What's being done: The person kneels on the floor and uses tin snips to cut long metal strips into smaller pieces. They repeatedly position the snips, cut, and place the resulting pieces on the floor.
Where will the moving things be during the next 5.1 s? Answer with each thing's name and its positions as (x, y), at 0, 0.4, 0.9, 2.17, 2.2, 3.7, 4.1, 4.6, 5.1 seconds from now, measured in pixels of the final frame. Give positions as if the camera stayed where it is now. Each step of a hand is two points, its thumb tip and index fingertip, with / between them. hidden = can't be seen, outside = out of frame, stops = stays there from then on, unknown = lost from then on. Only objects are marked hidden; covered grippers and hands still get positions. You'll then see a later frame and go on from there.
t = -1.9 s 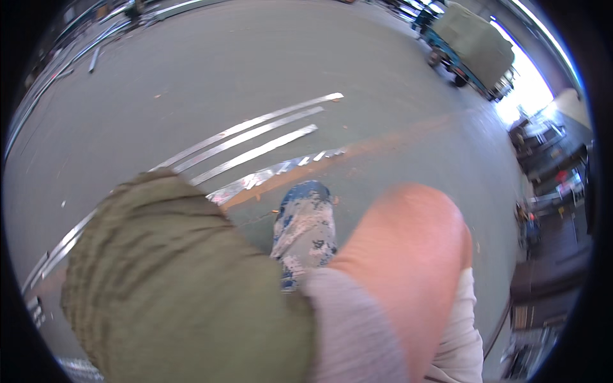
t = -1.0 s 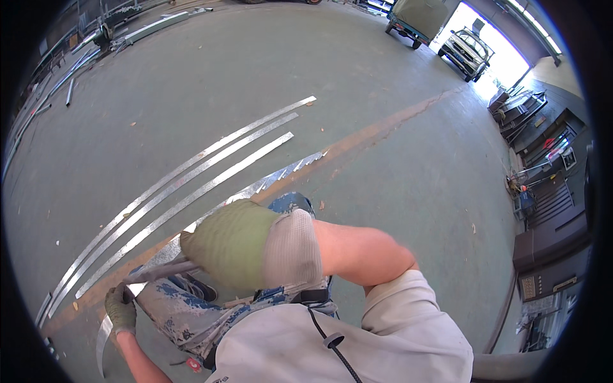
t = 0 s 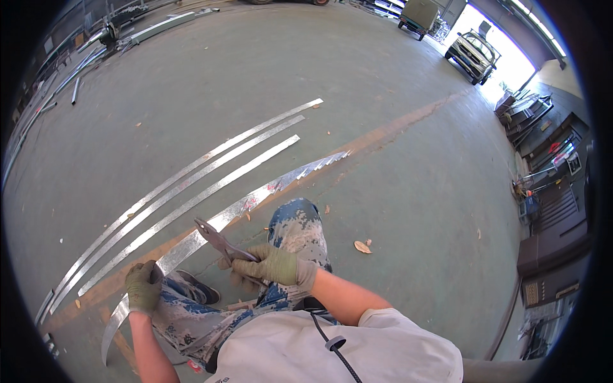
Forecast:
metal snips (plier-like hand tool): (224, 246) (214, 261) (207, 260) (236, 255) (236, 255) (233, 256) (227, 253) (233, 262) (229, 260)
left hand: (156, 280)/(155, 268) (159, 277)/(158, 263) (169, 277)/(157, 251) (172, 271)/(163, 247) (172, 271)/(163, 247) (175, 273)/(163, 250) (165, 268)/(162, 251) (171, 268)/(164, 245) (176, 267)/(166, 244)
right hand: (233, 265)/(224, 267) (224, 284)/(213, 284) (216, 281)/(213, 289) (239, 270)/(242, 273) (239, 270)/(243, 273) (236, 268)/(238, 281) (239, 263)/(227, 279) (236, 276)/(235, 281) (231, 274)/(234, 278)

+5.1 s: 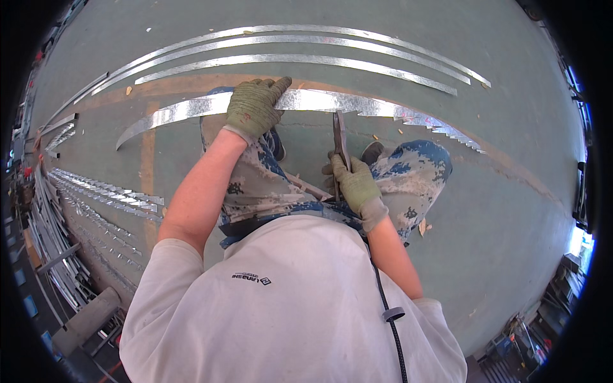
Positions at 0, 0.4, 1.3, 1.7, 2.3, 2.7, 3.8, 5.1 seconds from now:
metal snips (plier-like hand tool): (340, 142) (339, 140) (327, 145) (328, 139) (329, 140) (329, 138) (339, 147) (350, 143)
wide metal strip with sawtooth cuts: (306, 100) (307, 101) (312, 103) (310, 101) (324, 100) (326, 100) (316, 102) (281, 102)
left hand: (278, 108)/(286, 79) (276, 110)/(285, 80) (266, 114)/(275, 81) (290, 119)/(290, 109) (350, 125)/(352, 131) (346, 121)/(350, 126) (361, 134)/(360, 144) (367, 132)/(368, 136)
right hand: (332, 157)/(328, 161) (328, 157)/(323, 163) (327, 148)/(303, 163) (328, 144)/(305, 163) (325, 147)/(313, 165) (316, 149)/(311, 170) (336, 162)/(321, 176) (351, 155)/(336, 173)

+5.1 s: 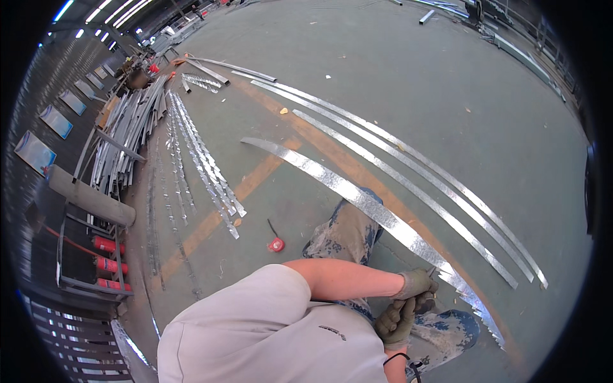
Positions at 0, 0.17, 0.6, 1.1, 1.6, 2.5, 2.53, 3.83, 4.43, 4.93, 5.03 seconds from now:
metal snips (plier-like hand tool): (420, 290) (422, 290) (432, 292) (445, 305) (430, 307) (429, 298) (429, 299) (430, 300) (421, 295) stops
wide metal strip with sawtooth cuts: (398, 230) (400, 230) (400, 223) (420, 237) (417, 235) (413, 235) stops
left hand: (436, 289)/(435, 292) (434, 273)/(434, 275) (416, 225)/(425, 226) (441, 244)/(446, 245) (440, 244)/(443, 246) (433, 242)/(437, 243) stops
right hand: (416, 299)/(398, 305) (416, 301)/(398, 304) (425, 306)/(407, 308) (444, 312)/(429, 304) (416, 316)/(405, 311) (411, 306)/(406, 299) (412, 305)/(407, 299) (418, 304)/(407, 299) (409, 301)/(400, 297) stops

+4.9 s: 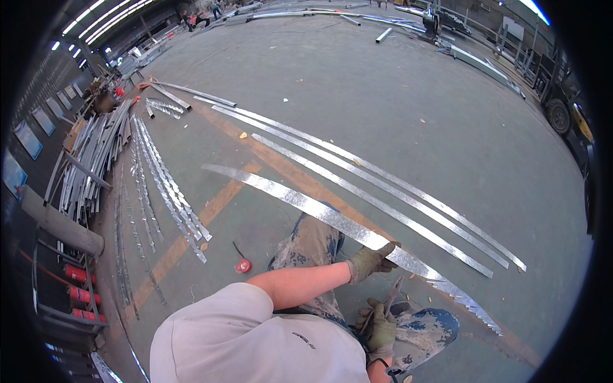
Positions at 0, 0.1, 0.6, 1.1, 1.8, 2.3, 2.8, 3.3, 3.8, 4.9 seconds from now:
metal snips (plier-like hand tool): (391, 298) (391, 298) (390, 298) (389, 296) (390, 293) (384, 288) stops
wide metal strip with sawtooth cuts: (372, 240) (372, 241) (370, 240) (371, 239) (383, 247) (378, 244) (376, 244) (375, 245) (376, 245) (370, 244)
left hand: (393, 244)/(399, 246) (393, 244)/(399, 245) (393, 243)/(399, 245) (393, 246)/(398, 246) (387, 241)/(393, 243) (388, 242)/(394, 245) (387, 243)/(394, 245) (387, 244)/(394, 245) (385, 241)/(393, 246) (391, 261)/(399, 269)
right hand: (380, 304)/(370, 302) (380, 304)/(370, 302) (380, 305)/(369, 303) (380, 302)/(368, 303) (381, 300)/(370, 299) (372, 296)/(367, 297) (372, 294)/(367, 297) (369, 293)/(366, 295) (372, 294)/(363, 296) (381, 293)/(360, 300)

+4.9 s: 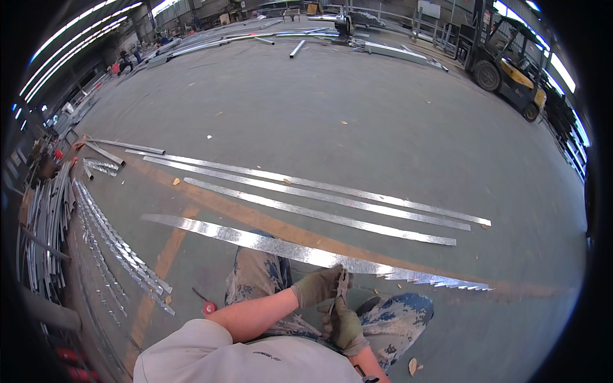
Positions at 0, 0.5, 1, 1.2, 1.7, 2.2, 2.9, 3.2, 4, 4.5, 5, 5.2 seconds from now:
left hand: (339, 266)/(351, 271) (359, 284)/(362, 288) (359, 282)/(366, 287) (359, 283)/(367, 288) (367, 277)/(373, 282) (366, 279)/(367, 277) (313, 253)/(324, 253) (306, 236)/(320, 242) (308, 240)/(323, 244) (307, 241)/(323, 244) (305, 240)/(322, 246) (302, 240)/(321, 245)
right hand: (340, 298)/(323, 310) (339, 301)/(324, 311) (341, 301)/(324, 309) (342, 301)/(325, 310) (344, 299)/(328, 316) (347, 301)/(332, 314) (343, 304)/(321, 315) (341, 302)/(318, 309) (326, 306)/(320, 308) (325, 302)/(319, 304) (322, 304)/(311, 307) (330, 306)/(312, 309)

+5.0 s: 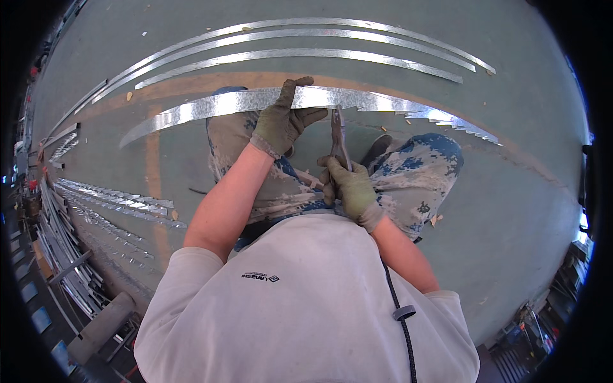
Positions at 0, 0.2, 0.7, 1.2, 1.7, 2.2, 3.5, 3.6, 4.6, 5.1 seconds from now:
metal snips (plier-like hand tool): (338, 138) (342, 136) (336, 137) (333, 141) (333, 142) (341, 141) (334, 160) (333, 162) (348, 132) (395, 131)
wide metal strip with sawtooth cuts: (302, 97) (307, 95) (306, 95) (314, 95) (313, 97) (316, 93) (278, 99) (278, 98) (290, 93) (342, 85)
left hand: (286, 81)/(311, 83) (283, 81)/(309, 82) (289, 84)/(309, 85) (357, 117)/(368, 121) (357, 124)/(358, 128) (361, 118)/(364, 123) (344, 124)/(338, 119) (344, 123)/(337, 120) (263, 82)/(281, 79) (316, 70)/(333, 67)
right hand: (331, 158)/(319, 164) (342, 161)/(321, 169) (334, 152)/(312, 170) (337, 151)/(319, 167) (336, 152)/(315, 156) (340, 156)/(329, 157) (308, 179)/(315, 152) (307, 179)/(315, 151) (329, 169)/(344, 149) (371, 164)/(383, 143)

